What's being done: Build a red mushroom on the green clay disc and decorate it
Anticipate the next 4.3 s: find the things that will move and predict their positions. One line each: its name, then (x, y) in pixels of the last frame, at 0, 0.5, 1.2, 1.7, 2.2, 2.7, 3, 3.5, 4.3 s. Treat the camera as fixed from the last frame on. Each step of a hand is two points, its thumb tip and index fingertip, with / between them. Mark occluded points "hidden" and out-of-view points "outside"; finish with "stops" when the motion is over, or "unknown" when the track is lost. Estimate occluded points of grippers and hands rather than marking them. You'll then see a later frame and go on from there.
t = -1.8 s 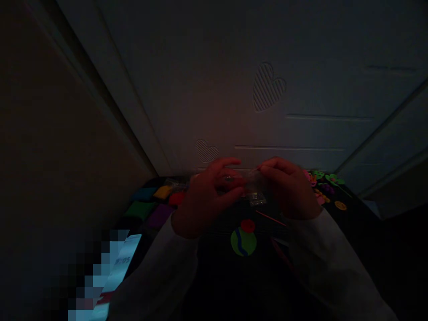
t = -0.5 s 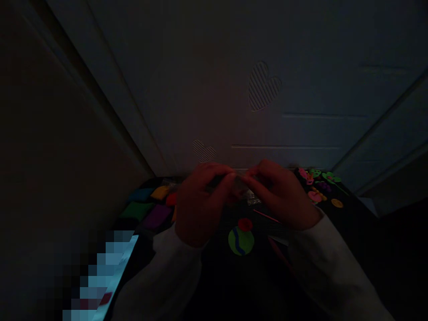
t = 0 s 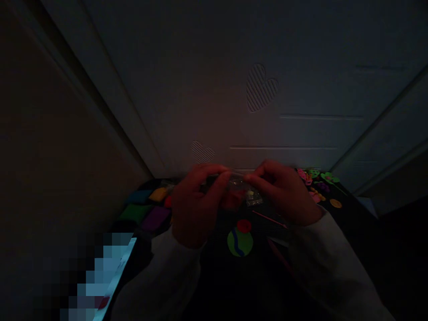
clear bag of reddish-brown clay: (234, 193) (222, 183) hidden hidden hidden hidden (222, 186) stops
small reddish-brown clay roll: hidden hidden (250, 173) (246, 174) (242, 175) (244, 180) (242, 179) (237, 178) (254, 177)
left hand: (221, 171)/(218, 168) (218, 172)/(213, 168) (249, 178)/(256, 175) (240, 177)/(240, 167) (240, 175)/(238, 170) (242, 180)/(239, 174) (222, 169)/(217, 166) (237, 175)/(231, 171) (224, 207)/(227, 209)
right hand: (247, 176)/(256, 184) (262, 165)/(260, 159) (249, 184)/(254, 175) (258, 179)/(255, 167) (250, 185)/(243, 169) (245, 187)/(243, 183) (292, 170)/(296, 162) (239, 189)/(235, 173) (267, 169)/(261, 159)

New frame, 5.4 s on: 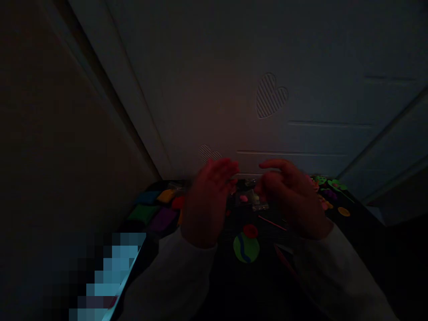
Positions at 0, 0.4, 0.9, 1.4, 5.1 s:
left hand: (214, 164)/(231, 162) (183, 166)/(209, 156) (146, 162)/(172, 150) (157, 161)/(178, 151) (223, 209)/(223, 218)
right hand: (261, 180)/(259, 172) (235, 207)/(236, 200) (256, 318)/(254, 304) outside/(254, 286) (256, 294)/(257, 287)

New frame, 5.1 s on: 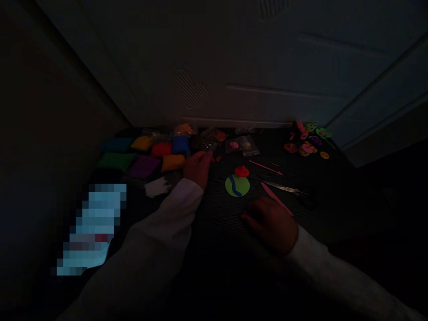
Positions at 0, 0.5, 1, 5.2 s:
right hand: (246, 217)/(247, 213) (256, 166)/(253, 164) (252, 166)/(249, 162) (241, 247)/(235, 214)

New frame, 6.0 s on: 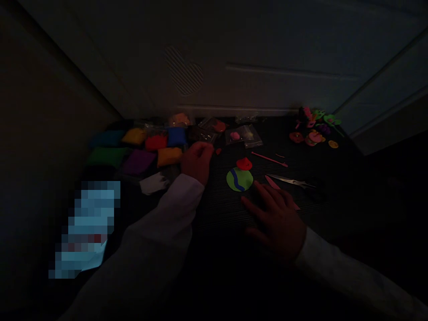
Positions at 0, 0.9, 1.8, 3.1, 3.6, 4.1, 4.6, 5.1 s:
small reddish-brown clay roll: hidden (242, 209) (246, 210) stops
pink plastic clay knife: (279, 190) (279, 189) (275, 195) (258, 219) (257, 217) (271, 209) (279, 191) (279, 186)
left hand: (213, 147)/(214, 149) (219, 156)/(223, 153) (242, 214)/(240, 214) (246, 215)/(245, 212) (246, 215)/(246, 211) (222, 203)/(216, 201) (203, 185)/(206, 173) (196, 160)/(201, 160)
right hand: (245, 236)/(240, 202) (274, 211)/(266, 194) (279, 198)/(277, 197) (262, 229)/(257, 226) (257, 226)/(255, 227) (279, 219)/(273, 212) (283, 210)/(276, 199) (278, 211)/(271, 203)

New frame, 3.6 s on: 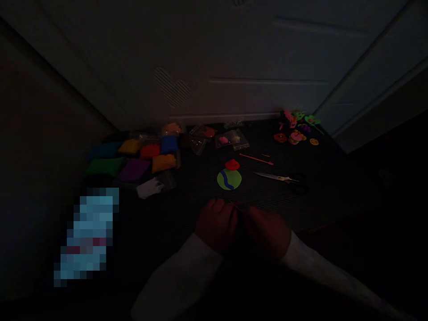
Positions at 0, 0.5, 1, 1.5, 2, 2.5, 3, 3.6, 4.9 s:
pink plastic clay knife: (248, 213) (260, 204) (267, 187) (267, 184) stops
left hand: (236, 211)/(237, 208) (212, 201)/(207, 199) (194, 186)/(197, 175) (187, 164)/(190, 163) (194, 152)/(192, 134) (201, 152)/(202, 148) (210, 161)/(209, 156) (210, 162)/(209, 157) (210, 180)/(206, 172)
right hand: (247, 221)/(246, 222) (266, 212)/(261, 207) (270, 204)/(263, 194) (264, 205)/(258, 198) (265, 204)/(258, 198) (245, 211)/(240, 204) (244, 212)/(238, 201) (246, 215)/(235, 198) (243, 227)/(240, 199)

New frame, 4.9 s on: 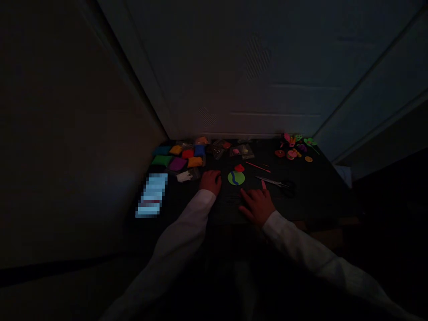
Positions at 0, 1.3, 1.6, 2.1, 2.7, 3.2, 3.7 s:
pink plastic clay knife: (264, 185) (264, 185) (264, 185) (264, 185) (264, 185) (265, 184) (273, 189)
right hand: (240, 208)/(241, 191) (239, 210)/(238, 193) (244, 204)/(243, 188) (242, 209)/(240, 192) (240, 210)/(238, 193) (257, 198)/(255, 189) (242, 198)/(243, 192)

